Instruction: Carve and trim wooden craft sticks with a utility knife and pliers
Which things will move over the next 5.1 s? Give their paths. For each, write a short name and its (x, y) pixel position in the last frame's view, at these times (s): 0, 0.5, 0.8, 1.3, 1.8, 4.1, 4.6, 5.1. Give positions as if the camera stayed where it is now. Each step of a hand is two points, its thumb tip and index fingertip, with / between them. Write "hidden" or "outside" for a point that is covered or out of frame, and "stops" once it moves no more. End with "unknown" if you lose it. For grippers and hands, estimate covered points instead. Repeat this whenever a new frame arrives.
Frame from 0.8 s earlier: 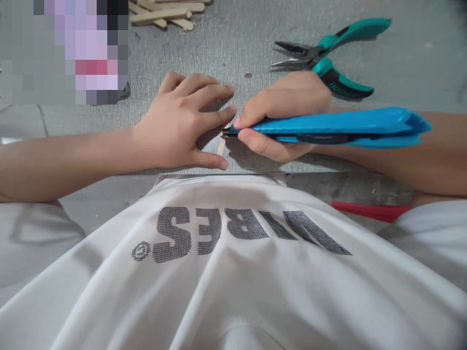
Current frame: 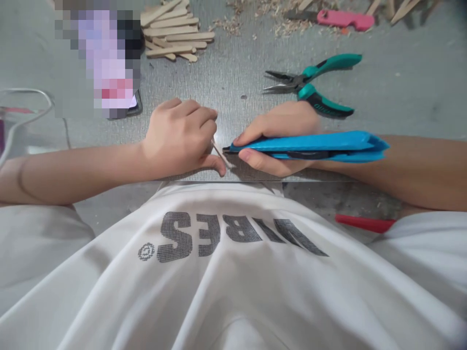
blue utility knife: (306, 147) (305, 137) (297, 122) (298, 96) (277, 134) (228, 144) (238, 147) (251, 144)
wooden craft stick: (221, 156) (216, 154) (222, 153) (223, 153) (225, 152) (224, 150) (221, 145) (224, 144)
left hand: (226, 164)/(207, 141) (199, 143)/(200, 146) (207, 144)/(205, 148) (206, 143)/(204, 144) (207, 143)/(202, 146) (211, 144)/(206, 151) (208, 134)/(200, 146) (210, 135)/(200, 147)
right hand: (235, 157)/(235, 157) (239, 147)/(237, 143) (237, 135)/(238, 130) (304, 113)/(264, 111) (259, 159)/(253, 134) (257, 156)/(245, 158) (238, 152)/(242, 150) (243, 151)/(247, 148)

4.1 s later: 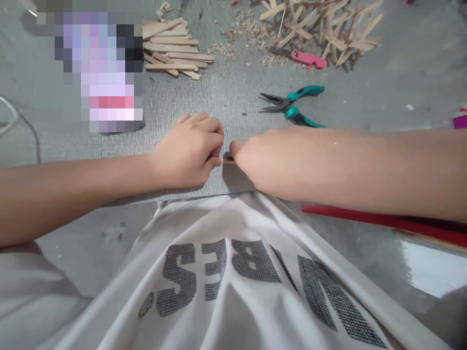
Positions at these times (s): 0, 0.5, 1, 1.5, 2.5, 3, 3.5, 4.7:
blue utility knife: (228, 156) (237, 158) (248, 155) (238, 159) (234, 158) (234, 154) hidden (240, 160)
left hand: (214, 157)/(208, 164) (213, 147)/(202, 159) (214, 148)/(201, 159) (215, 149)/(202, 161) (215, 152)/(204, 157) (214, 155)/(208, 158) (218, 152)/(210, 151) (213, 152)/(210, 144)
right hand: (258, 167)/(246, 169) (240, 163)/(240, 161) (244, 162)/(243, 158) (240, 164)/(239, 160) (248, 164)/(244, 164) (247, 164)/(245, 165) unknown

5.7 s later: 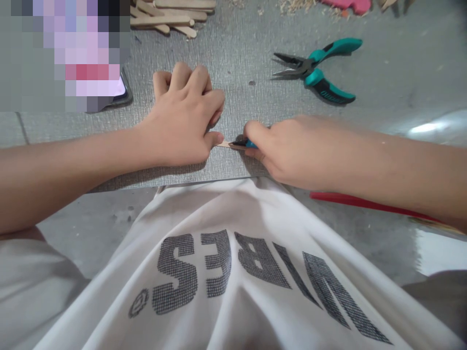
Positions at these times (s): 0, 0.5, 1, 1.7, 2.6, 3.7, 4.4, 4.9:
blue utility knife: (247, 143) (242, 142) (239, 142) (247, 147) (245, 145) (239, 144) (242, 144) (237, 140)
right hand: (247, 151)/(252, 147) (261, 150)/(254, 147) (265, 151)/(251, 152) (248, 156)/(252, 149) (246, 152)/(253, 149) (248, 152)/(247, 148) (249, 154)/(250, 151) unknown

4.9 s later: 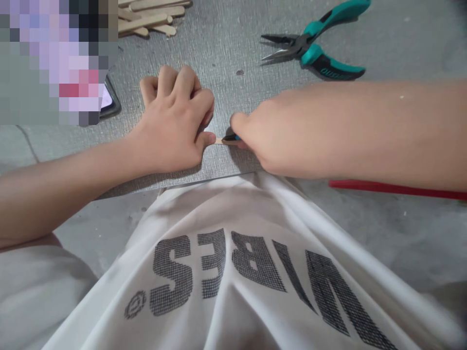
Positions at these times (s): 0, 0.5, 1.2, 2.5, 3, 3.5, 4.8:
blue utility knife: (233, 135) (228, 132) (233, 112) (248, 98) (270, 63) (250, 83) (230, 124)
wooden craft stick: (223, 142) (224, 140) (212, 111) (209, 84) (221, 88) (225, 127) (214, 127)
left hand: (205, 134)/(203, 124) (203, 134)/(202, 122) (200, 108)/(189, 122) (199, 69)/(175, 102) (247, 123)/(212, 135) (228, 103)/(200, 124) (195, 122)/(196, 133)

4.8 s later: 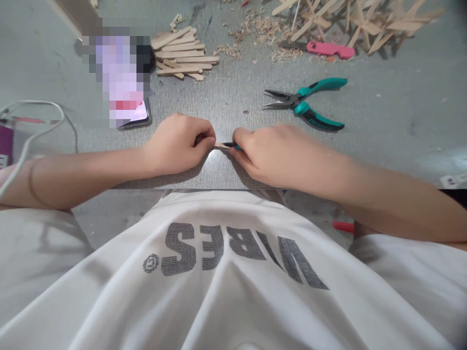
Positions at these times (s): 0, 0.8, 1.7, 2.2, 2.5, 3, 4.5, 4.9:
blue utility knife: (235, 146) (232, 147) (224, 145) (223, 145) (231, 135) (233, 139) (234, 153) (231, 158)
wooden craft stick: (222, 146) (222, 149) (221, 153) (217, 149) (216, 134) (217, 138) (223, 163) (222, 164)
left hand: (208, 140)/(207, 148) (208, 146)/(208, 150) (208, 152)/(209, 148) (206, 137)/(204, 141) (206, 128)/(193, 146) (206, 128)/(202, 147) (207, 163)/(207, 166) (207, 161)/(207, 167)
right hand: (227, 151)/(236, 149) (232, 154)/(240, 155) (203, 145)/(222, 146) (249, 156)/(251, 165) (228, 142)/(237, 146) (227, 144)/(234, 148) (234, 159)/(244, 154) (235, 165)/(244, 162)

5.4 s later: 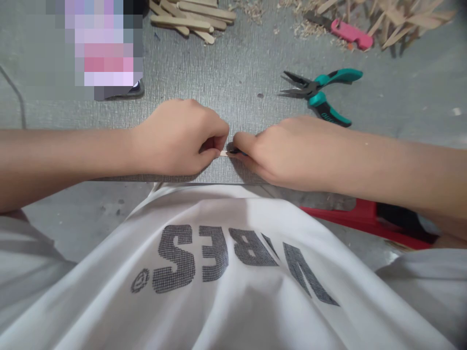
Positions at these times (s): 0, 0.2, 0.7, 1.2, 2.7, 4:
right hand: (239, 155)/(249, 153) (251, 155)/(246, 156) (261, 166)/(247, 167) (236, 156)/(240, 155) (241, 160)/(241, 158) (236, 159)/(242, 156)

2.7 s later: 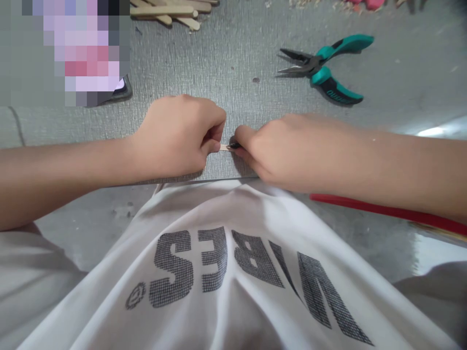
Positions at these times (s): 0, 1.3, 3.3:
left hand: (204, 141)/(205, 146) (206, 140)/(207, 144) (211, 134)/(212, 134)

